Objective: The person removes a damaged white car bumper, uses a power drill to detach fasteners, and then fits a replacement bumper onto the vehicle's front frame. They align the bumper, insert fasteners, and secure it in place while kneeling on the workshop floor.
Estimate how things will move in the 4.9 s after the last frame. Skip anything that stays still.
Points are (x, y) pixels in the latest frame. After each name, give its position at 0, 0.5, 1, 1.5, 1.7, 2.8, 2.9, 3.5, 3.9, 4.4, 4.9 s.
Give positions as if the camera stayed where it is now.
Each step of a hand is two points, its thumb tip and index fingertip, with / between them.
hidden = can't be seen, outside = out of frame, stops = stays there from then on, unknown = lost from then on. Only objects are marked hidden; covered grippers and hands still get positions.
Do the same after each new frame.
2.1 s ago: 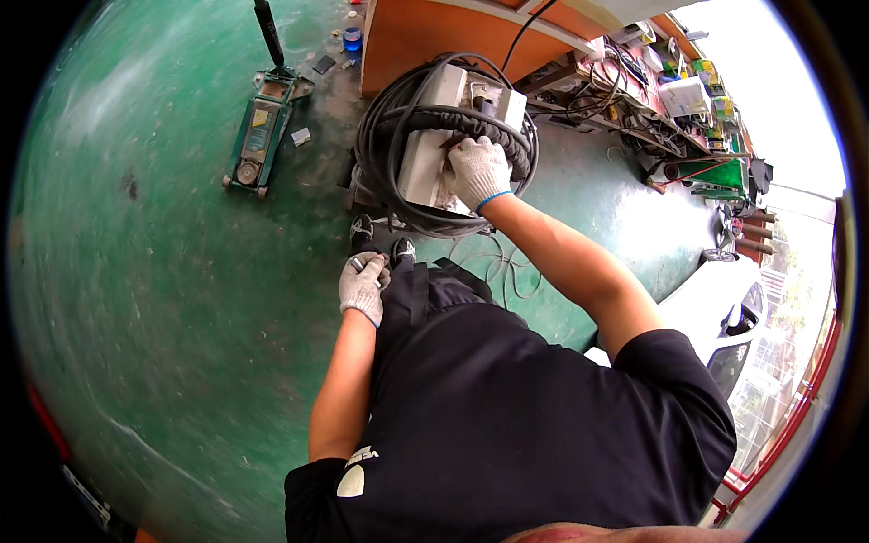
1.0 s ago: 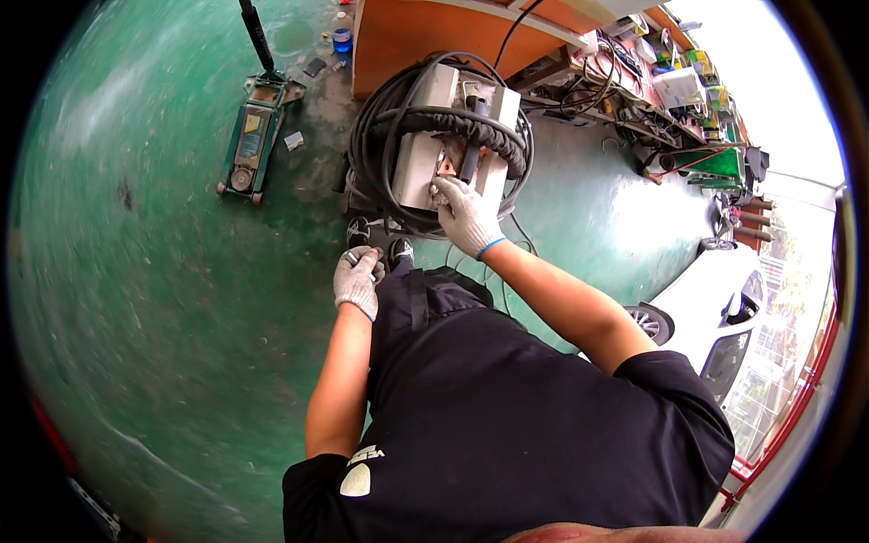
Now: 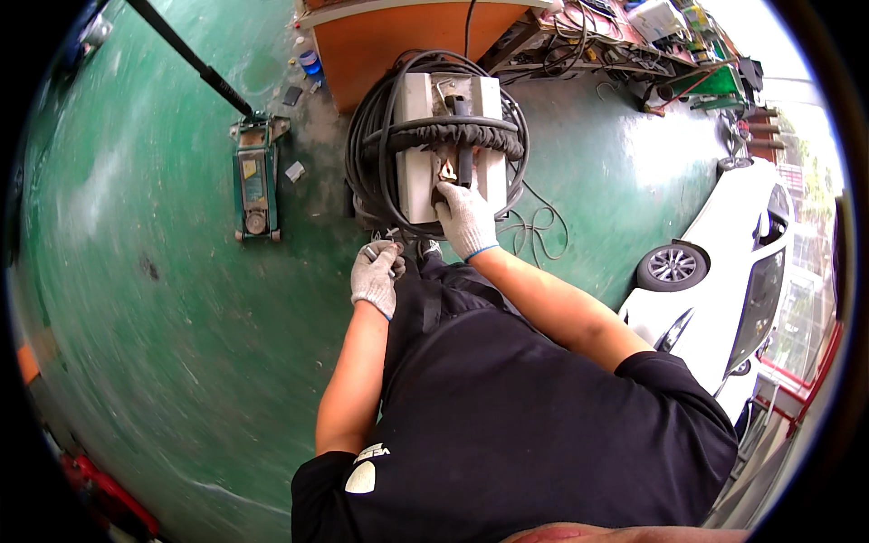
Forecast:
silver metal socket tool: (369, 252) (364, 238) hidden hidden hidden (547, 485) (547, 486) (556, 507) (560, 516) (564, 522) (567, 527)
left hand: (393, 248)/(387, 244) (387, 237)/(381, 235) (387, 262)/(381, 259) (492, 359)/(493, 354) (519, 391)/(517, 389) (543, 488)/(541, 487) (542, 488)/(540, 489) (550, 499)/(546, 498) (556, 518)/(553, 517) (565, 526)/(563, 525) (565, 529)/(563, 529)
right hand: (442, 205)/(442, 185) (448, 206)/(442, 190) (475, 192)/(477, 176) (500, 368)/(508, 351) (518, 404)/(528, 389) (539, 497)/(538, 494) (541, 499)/(539, 496) (557, 513)/(557, 513) (558, 522)/(558, 523) (564, 530)/(566, 530) (565, 533)/(567, 532)

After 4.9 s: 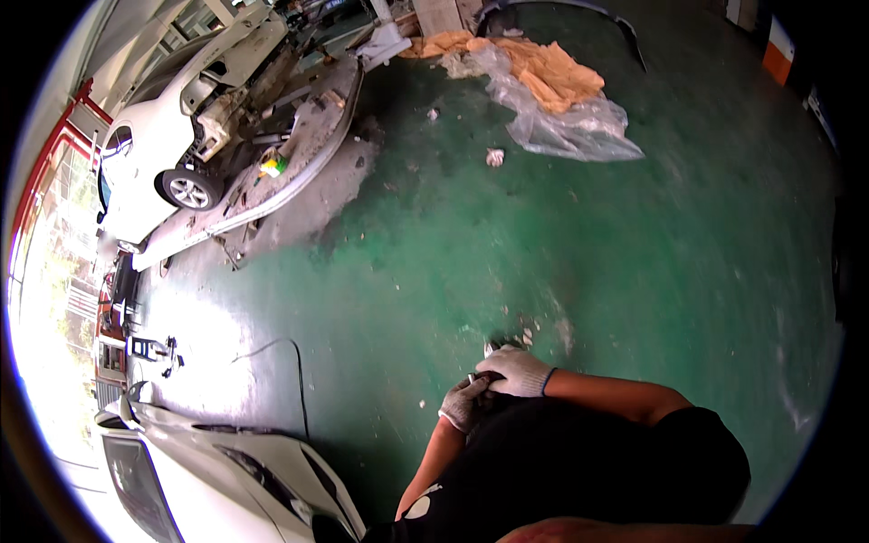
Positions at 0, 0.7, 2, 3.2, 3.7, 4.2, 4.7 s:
silver metal socket tool: (471, 379) (391, 187) (338, 38) (320, 37) hidden hidden hidden
small metal ring fastener: hidden hidden (345, 34) (325, 34) (335, 42) (366, 34) hidden
left hand: (480, 379)/(489, 375) (396, 178)/(406, 183) (342, 35)/(343, 38) (322, 36)/(324, 37) (345, 61)/(346, 62) (341, 73)/(343, 75) (385, 40)/(388, 44)
right hand: (491, 386)/(480, 369) (403, 179)/(399, 174) (346, 36)/(344, 33) (325, 34)/(323, 35) (334, 40)/(335, 43) (365, 34)/(367, 36) (367, 41)/(371, 44)

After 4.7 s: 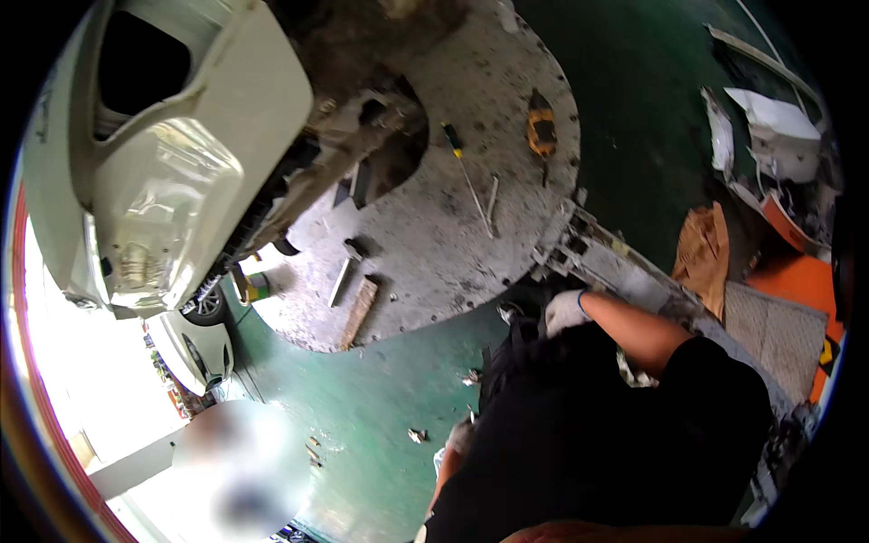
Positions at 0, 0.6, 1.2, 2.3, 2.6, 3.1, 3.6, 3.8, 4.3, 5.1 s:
silver metal socket tool: hidden hidden (368, 54) (366, 52) (366, 52) (382, 57) stops
left hand: (482, 423)/(481, 419) (337, 367)/(371, 369) (319, 23)/(340, 33) (318, 30)/(363, 21) (292, 26)/(342, 6) (326, 23)/(340, 16) (317, 26)/(331, 11) (324, 26)/(336, 12) (314, 27)/(328, 13) (320, 29)/(330, 8)
right hand: (549, 338)/(554, 331) (516, 270)/(510, 271) (426, 47)/(440, 36) outside outside outside outside outside outside outside

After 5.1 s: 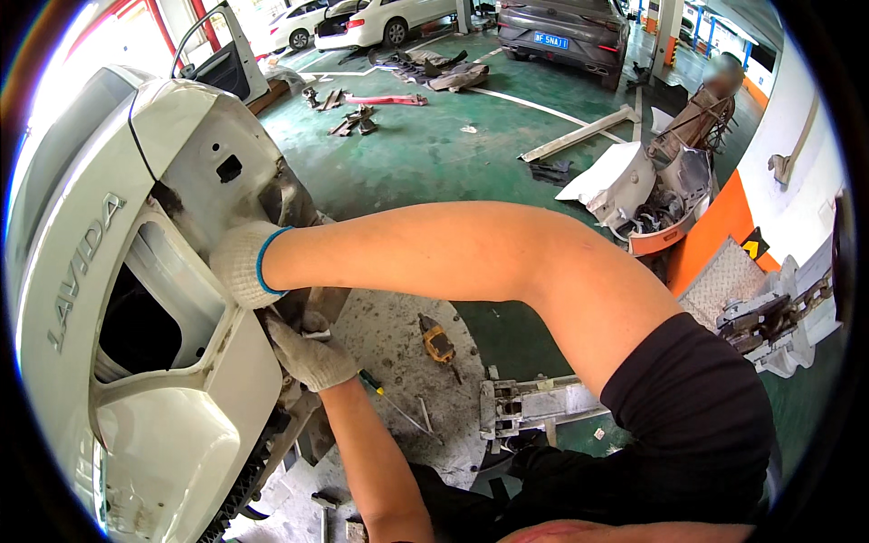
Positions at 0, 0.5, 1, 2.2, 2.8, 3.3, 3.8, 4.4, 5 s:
right hand: (257, 288)/(255, 281) (262, 290)/(263, 281) (249, 279)/(248, 270) (242, 277)/(237, 262) (246, 284)/(239, 271) (250, 281)/(244, 270) (245, 264)/(239, 253) (235, 271)/(225, 267) (245, 281)/(240, 268)

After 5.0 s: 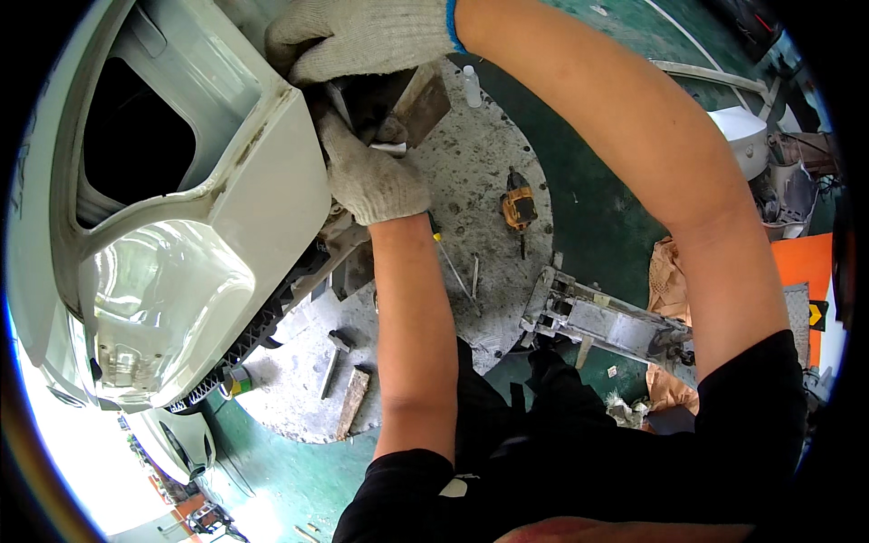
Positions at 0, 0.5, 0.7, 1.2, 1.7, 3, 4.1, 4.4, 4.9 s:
left hand: (326, 114)/(328, 93) (325, 111)/(335, 93) (326, 111)/(337, 94) (320, 114)/(329, 94) (320, 119)/(333, 97) (328, 123)/(340, 94) (326, 118)/(345, 105) (331, 111)/(342, 96) (359, 108)/(343, 88)
right hand: (305, 65)/(302, 52) (310, 55)/(312, 42) (313, 53)/(310, 42) (313, 49)/(296, 56) (325, 116)/(301, 82) (311, 90)/(321, 77) (323, 89)/(327, 82) (312, 68)/(325, 62) (303, 44)/(291, 27)

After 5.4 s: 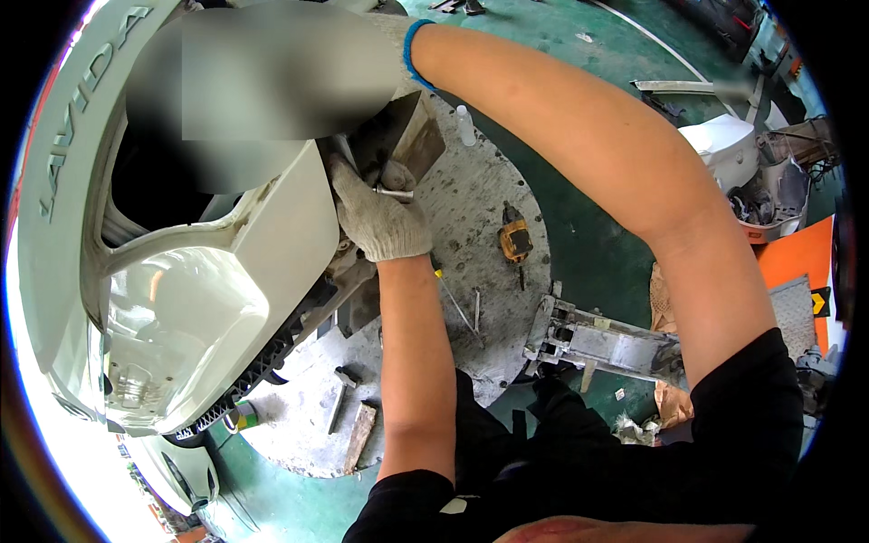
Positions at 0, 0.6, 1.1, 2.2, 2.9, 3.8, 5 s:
right hand: (301, 105)/(289, 98) (325, 107)/(317, 102) (328, 125)/(339, 121) (326, 118)/(333, 109) (312, 91)/(305, 84) (339, 121)/(348, 116) (340, 142)/(341, 135)

